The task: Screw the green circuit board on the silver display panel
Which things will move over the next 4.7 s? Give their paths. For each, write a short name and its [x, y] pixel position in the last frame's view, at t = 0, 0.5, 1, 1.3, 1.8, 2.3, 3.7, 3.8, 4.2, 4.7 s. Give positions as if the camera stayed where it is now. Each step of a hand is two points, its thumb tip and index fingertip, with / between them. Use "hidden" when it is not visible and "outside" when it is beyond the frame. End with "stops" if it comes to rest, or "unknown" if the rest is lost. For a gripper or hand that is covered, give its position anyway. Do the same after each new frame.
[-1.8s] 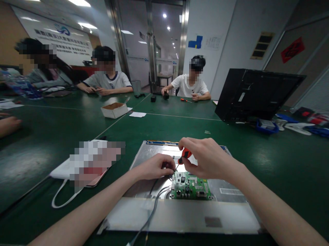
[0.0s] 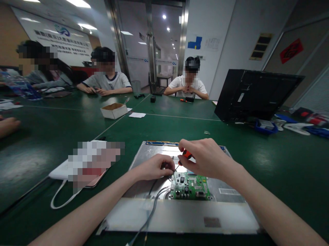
right hand: [181, 157]/[182, 155] [177, 157]/[183, 157] [176, 159]/[181, 155] [181, 158]/[180, 153] [179, 157]/[180, 153] [180, 156]/[180, 153] [177, 159]/[179, 155] [176, 158]/[179, 155] [179, 160]/[177, 151] [181, 159]/[176, 148]

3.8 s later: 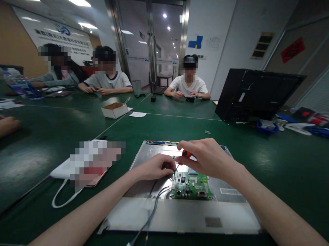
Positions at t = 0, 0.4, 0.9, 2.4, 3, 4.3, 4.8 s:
right hand: [177, 158]/[180, 155] [180, 160]/[178, 151] [182, 159]/[177, 147] [179, 160]/[178, 153] stops

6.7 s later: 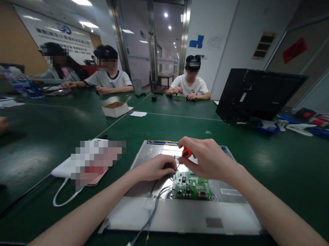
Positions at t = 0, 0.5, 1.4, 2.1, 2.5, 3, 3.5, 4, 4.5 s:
orange and black screwdriver: [186, 154] [187, 151] [190, 149] [189, 149] [190, 148] [192, 148] [191, 150] stops
left hand: [174, 173]/[175, 173] [174, 173]/[175, 173] [169, 158]/[171, 159] [171, 161]/[172, 163] [166, 163]/[167, 166] [165, 184]/[169, 190] [170, 193]/[176, 199] [171, 193]/[175, 198] [171, 195]/[175, 201]
right hand: [180, 158]/[178, 149] [180, 154]/[182, 147] [181, 152]/[185, 144] [182, 153]/[184, 146] [183, 152]/[186, 144] [183, 152]/[186, 145] [182, 154]/[186, 146] stops

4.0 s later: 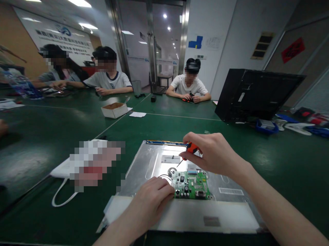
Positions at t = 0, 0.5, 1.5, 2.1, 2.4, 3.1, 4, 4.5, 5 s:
orange and black screwdriver: [190, 150] [190, 151] [183, 172] [181, 177] stops
right hand: [180, 154]/[183, 145] [180, 155]/[183, 147] [177, 176]/[172, 167] [175, 183]/[172, 176] [175, 187]/[173, 176] [177, 186]/[172, 176] [183, 183]/[174, 178] [177, 181]/[174, 174] [182, 182]/[174, 177]

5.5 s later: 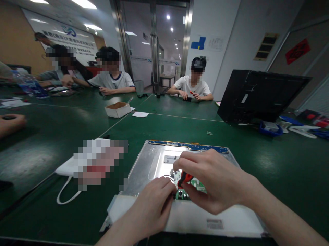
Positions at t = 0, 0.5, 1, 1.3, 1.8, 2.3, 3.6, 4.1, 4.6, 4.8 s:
right hand: [187, 187]/[179, 179] [181, 183]/[180, 177] [184, 180]/[180, 177] [184, 185]/[181, 178] [180, 183]/[180, 176] [185, 182]/[178, 176] [186, 181]/[181, 178] [189, 186]/[182, 179] [186, 185]/[183, 179] [188, 184]/[182, 179]

